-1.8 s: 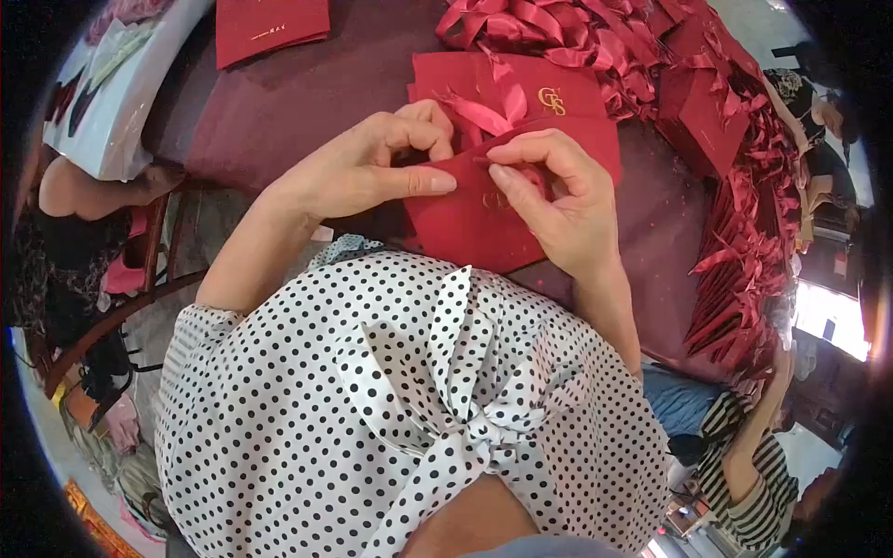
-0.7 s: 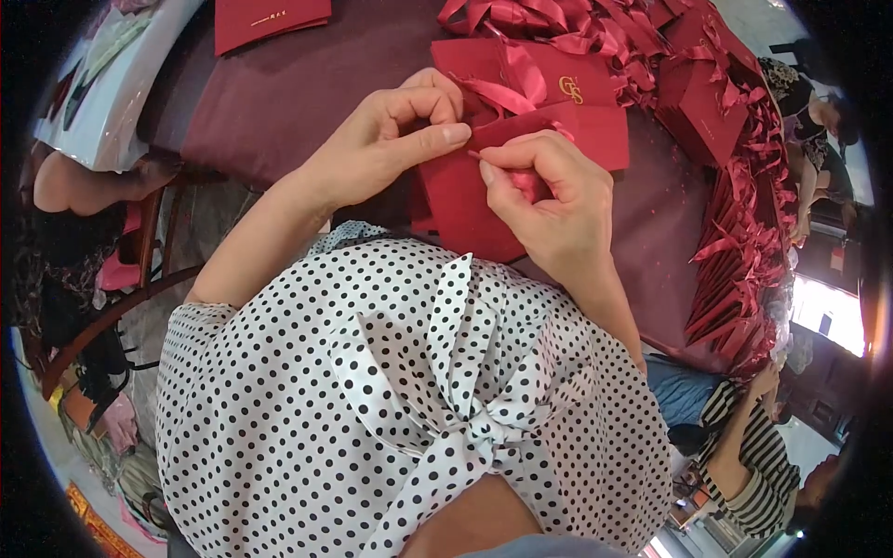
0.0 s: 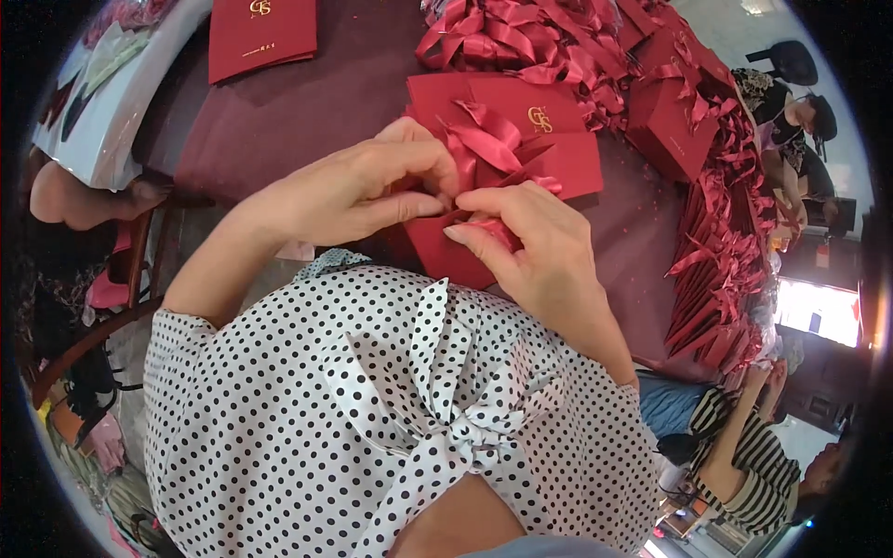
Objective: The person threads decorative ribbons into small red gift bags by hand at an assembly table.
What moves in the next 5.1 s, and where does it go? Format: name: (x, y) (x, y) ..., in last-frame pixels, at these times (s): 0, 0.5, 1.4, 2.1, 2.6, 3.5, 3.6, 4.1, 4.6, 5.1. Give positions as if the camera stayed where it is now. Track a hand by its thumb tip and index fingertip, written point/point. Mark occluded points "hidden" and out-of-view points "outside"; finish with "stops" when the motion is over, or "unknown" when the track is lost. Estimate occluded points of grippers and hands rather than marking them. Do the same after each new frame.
red gift bag with gold logo: (467, 237) (477, 236) (470, 237) (417, 112) (257, 31) stops
red gift bag with gold logo: (523, 112) (523, 112) (523, 112) (523, 112) (523, 112) (516, 165) (527, 165) (512, 166) (474, 171) (456, 188)
red satin ribbon: (491, 226) (456, 184) (484, 207) (306, 22) outside stops
red satin ribbon: hidden hidden hidden hidden hidden (593, 226) (599, 228) (563, 182) (537, 153) (615, 242)
left hand: (435, 212)/(432, 204) (401, 127)/(398, 114) (498, 169)/(480, 159) (403, 152)/(389, 76) (235, 27)/(195, 14) (412, 108)/(414, 94) (427, 102)/(425, 87) (472, 122)/(462, 103) (462, 130)/(465, 118) (472, 147)/(470, 136)
right hand: (459, 234)/(470, 203) (488, 244)/(508, 233) (504, 283)/(494, 256) (457, 72)/(467, 41) (593, 86)/(598, 79) (615, 255)/(618, 259) (633, 240)/(639, 240) (566, 143)/(584, 137) (538, 148)/(546, 140) (505, 159)/(510, 149)

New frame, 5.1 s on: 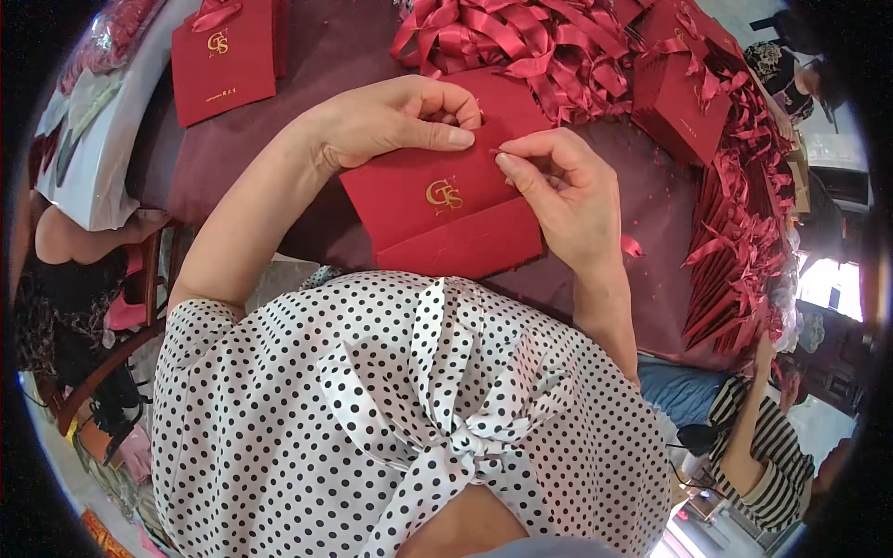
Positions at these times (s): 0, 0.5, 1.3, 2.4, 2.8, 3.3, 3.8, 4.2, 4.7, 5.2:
red gift bag with gold logo: (446, 206) (451, 206) (508, 207) (521, 232) (491, 206) (538, 250) (526, 248) (527, 230) (522, 222) (512, 222)
red satin ribbon: (628, 244) (620, 237) (619, 228) (498, 152) (577, 193) (583, 224) (532, 196) (541, 206) (529, 180) (545, 133)
left hand: (468, 150)/(466, 138) (475, 133)/(462, 137) (473, 127)/(475, 118) (452, 171)/(445, 149) (435, 171)/(405, 158) (481, 200)/(455, 178) (473, 243)/(482, 209) (487, 151)/(489, 157) (484, 176)/(483, 179) (484, 154)/(472, 162)
right hand: (506, 160)/(510, 149) (494, 153)/(498, 141) (491, 167)/(497, 157) (504, 171)/(512, 152) (621, 253)/(633, 221) (617, 236)/(626, 217) (547, 144)/(539, 139) (549, 144)/(546, 142) (535, 138)/(532, 136) (513, 183)/(517, 168)

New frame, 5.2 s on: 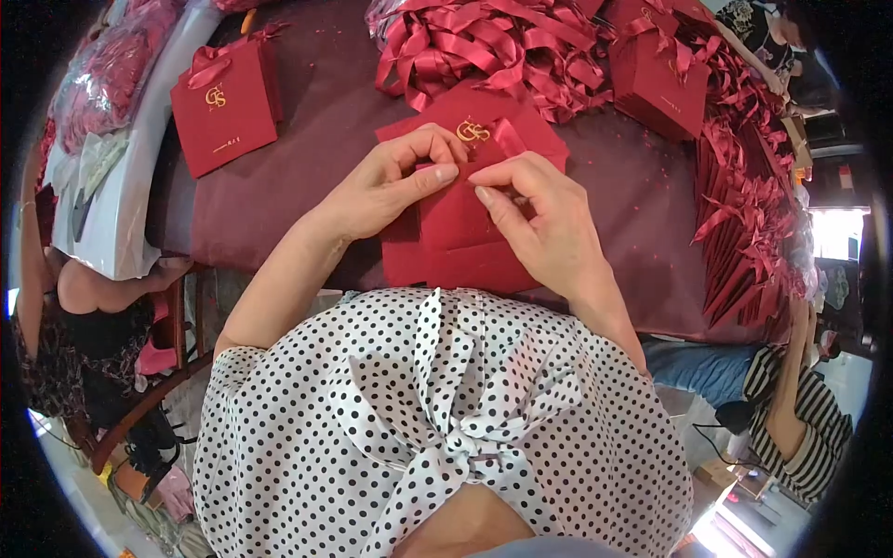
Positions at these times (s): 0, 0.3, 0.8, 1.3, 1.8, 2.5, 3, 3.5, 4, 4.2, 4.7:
red gift bag with gold logo: (474, 230) (462, 232) (471, 248) (479, 255) (569, 225) (468, 195) (454, 202) (457, 199) (460, 197) (456, 210) (455, 211)
red satin ribbon: (508, 139) (511, 142) (502, 165) (485, 208) (513, 89) (460, 98) (443, 102) (447, 102) (445, 102) (443, 104) hidden
red satin ribbon: hidden hidden hidden hidden hidden hidden (569, 96) (646, 65) (540, 229) (517, 225) (515, 224)
left hand: (454, 170)/(446, 180) (458, 183)/(445, 181) (434, 232)/(446, 217) (464, 161)/(451, 151) (368, 23)/(432, 16) (451, 126)/(431, 113) (440, 151)/(422, 140) (440, 146)/(431, 140) (445, 145)/(436, 139) (455, 160)/(462, 146) (453, 161)/(456, 145)
right hand: (486, 193)/(487, 178) (480, 205)/(484, 193) (460, 239)/(471, 219) (496, 268)/(497, 254) (551, 305)/(609, 213) (606, 96)/(590, 98) (583, 101)/(586, 86) (808, 172)/(799, 142) (524, 155)/(520, 138) (499, 153)/(495, 143) (490, 164)/(492, 154)

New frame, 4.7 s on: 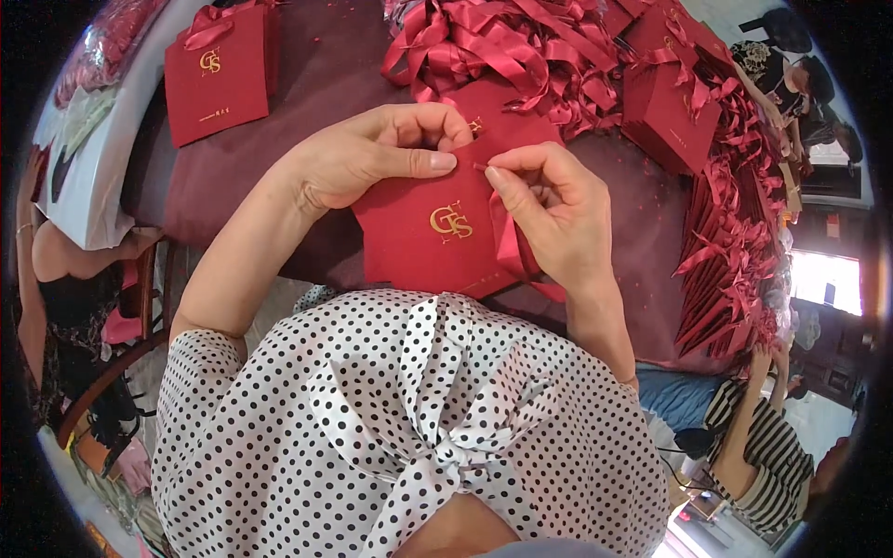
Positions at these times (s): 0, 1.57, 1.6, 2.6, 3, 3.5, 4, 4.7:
red gift bag with gold logo: (449, 223) (442, 247) (442, 246) (433, 255) (440, 255) (443, 259) (463, 242) (481, 220)
red satin ribbon: hidden (483, 138) (482, 137) (489, 136) (485, 142) (490, 153) (498, 143) (525, 124)
red satin ribbon: (509, 244) (513, 250) (512, 248) (506, 284) (489, 221) (482, 197) (522, 203) (644, 244)
left hand: (456, 169)/(459, 152) (465, 203)/(469, 179) (462, 207)/(465, 185) (448, 222)/(469, 204) (445, 219)/(458, 201) (429, 158)/(432, 150) (417, 232)/(390, 209) (448, 186)/(416, 168)
right hand: (493, 177)/(496, 167) (494, 233)/(497, 201) (494, 237)/(496, 204) (484, 242)/(495, 236) (499, 235)/(501, 223) (488, 239)/(514, 209) (526, 222)/(554, 184) (713, 420)/(734, 377)

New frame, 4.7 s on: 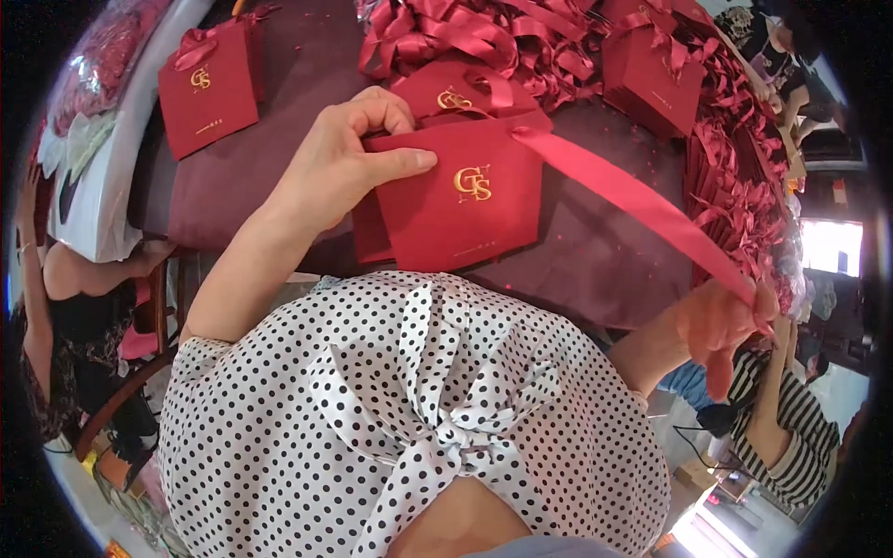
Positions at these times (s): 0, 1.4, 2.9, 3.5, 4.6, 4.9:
red gift bag with gold logo: (463, 193) (451, 222) (475, 236) (541, 209) (414, 170) (227, 110)
red satin ribbon: (495, 95) (491, 111) (539, 155) (572, 138) (457, 42) (217, 42)
red satin ribbon: (635, 202) (464, 177) (464, 190) (460, 163) (410, 73) (200, 65)
left hand: (427, 163)/(395, 149) (419, 180)/(416, 180) (406, 150)/(403, 133) (376, 84)/(394, 96) (380, 197)/(348, 120) (190, 108)/(166, 103)
right hand: (730, 386)/(748, 335) (458, 188)/(462, 182) (478, 266)/(491, 245) (521, 254)/(531, 240) (413, 120)/(434, 95) (433, 152)/(437, 108)

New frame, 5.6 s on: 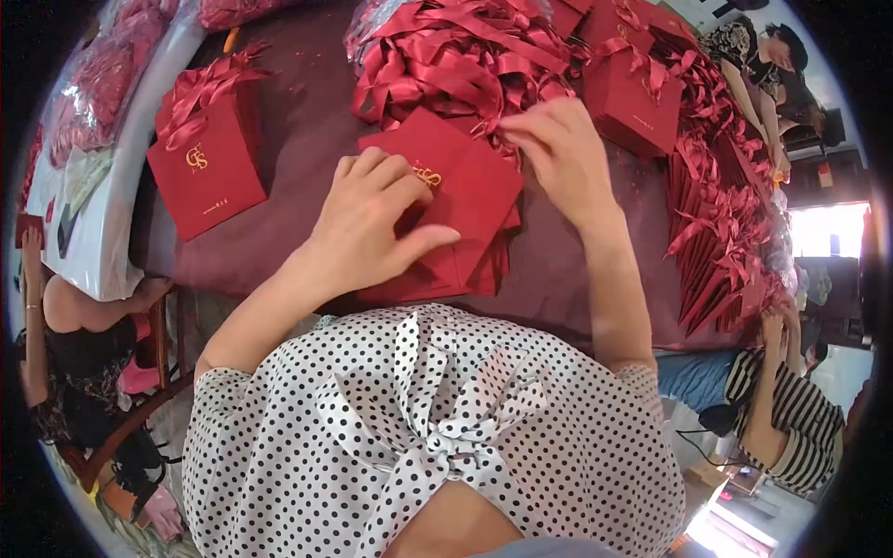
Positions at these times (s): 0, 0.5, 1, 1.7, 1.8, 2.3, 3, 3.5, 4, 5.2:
red gift bag with gold logo: (446, 195) (426, 193) (436, 210) (429, 238) (428, 240) (423, 239) (422, 235) (427, 240) (425, 246) (446, 249)
red satin ribbon: (491, 126) (601, 87) (603, 249) (588, 247) (586, 246) (582, 245) (581, 243) (583, 243) (578, 253) (602, 257)
left hand: (444, 235)/(420, 196) (396, 171)/(379, 151) (438, 150)/(436, 147) (448, 177)/(442, 176) (445, 189)/(444, 177) (445, 176)/(427, 175) (441, 157)/(439, 166) (429, 161)/(417, 168) (431, 172)/(411, 174) (438, 206)/(445, 193)
right hand: (509, 146)/(503, 128) (734, 163)/(728, 151) (492, 176)/(492, 168) (474, 198)/(475, 194) (474, 199)/(474, 194) (471, 201)/(473, 197) (469, 193)/(472, 188) (460, 184)/(464, 178) (448, 190)/(458, 185) (452, 202)/(464, 181)

